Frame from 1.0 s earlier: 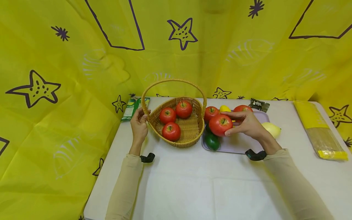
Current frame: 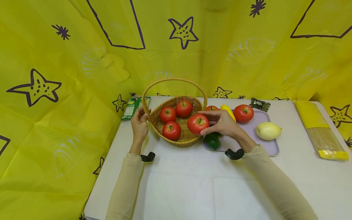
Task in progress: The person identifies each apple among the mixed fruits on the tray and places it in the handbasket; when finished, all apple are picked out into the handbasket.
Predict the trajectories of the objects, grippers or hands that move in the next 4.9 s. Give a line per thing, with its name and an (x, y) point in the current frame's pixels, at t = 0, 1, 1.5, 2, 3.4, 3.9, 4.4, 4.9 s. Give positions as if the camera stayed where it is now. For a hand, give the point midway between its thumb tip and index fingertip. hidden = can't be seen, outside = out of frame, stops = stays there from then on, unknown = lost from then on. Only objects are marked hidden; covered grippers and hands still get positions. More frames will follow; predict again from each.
red apple: (198, 124) (187, 124) (188, 125) (189, 126) (188, 129) stops
right hand: (203, 123) (190, 122) (191, 123) (191, 123) (189, 127) (194, 123) (225, 107) (247, 104)

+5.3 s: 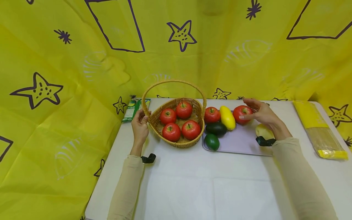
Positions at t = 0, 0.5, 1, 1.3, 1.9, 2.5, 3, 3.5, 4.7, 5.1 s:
red apple: (242, 114) (242, 114) (241, 114) (242, 113) (241, 109) (238, 107) (227, 111) (218, 116) (185, 120) (183, 116)
right hand: (245, 108) (244, 111) (244, 111) (244, 109) (245, 106) (243, 104) (233, 108) (223, 113) (188, 117) (185, 113)

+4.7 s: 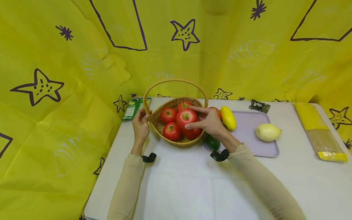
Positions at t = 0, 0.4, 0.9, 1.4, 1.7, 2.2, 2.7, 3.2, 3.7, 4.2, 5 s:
red apple: (186, 119) (184, 116) (179, 114) stops
right hand: (189, 116) (186, 112) (181, 111) (182, 109) (182, 110) (183, 109) (194, 116) (220, 108) (218, 109) (214, 113) (212, 113)

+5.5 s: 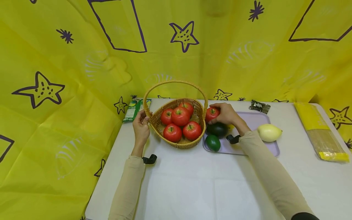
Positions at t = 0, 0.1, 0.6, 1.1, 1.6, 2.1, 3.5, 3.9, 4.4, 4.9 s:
red apple: (212, 114) (213, 115) (215, 113) (218, 109) (218, 110) (212, 117) (167, 116) (162, 115) (160, 115) (159, 117)
right hand: (213, 114) (213, 114) (215, 112) (219, 106) (220, 106) (215, 115) (166, 115) (161, 113) (159, 113) (158, 116)

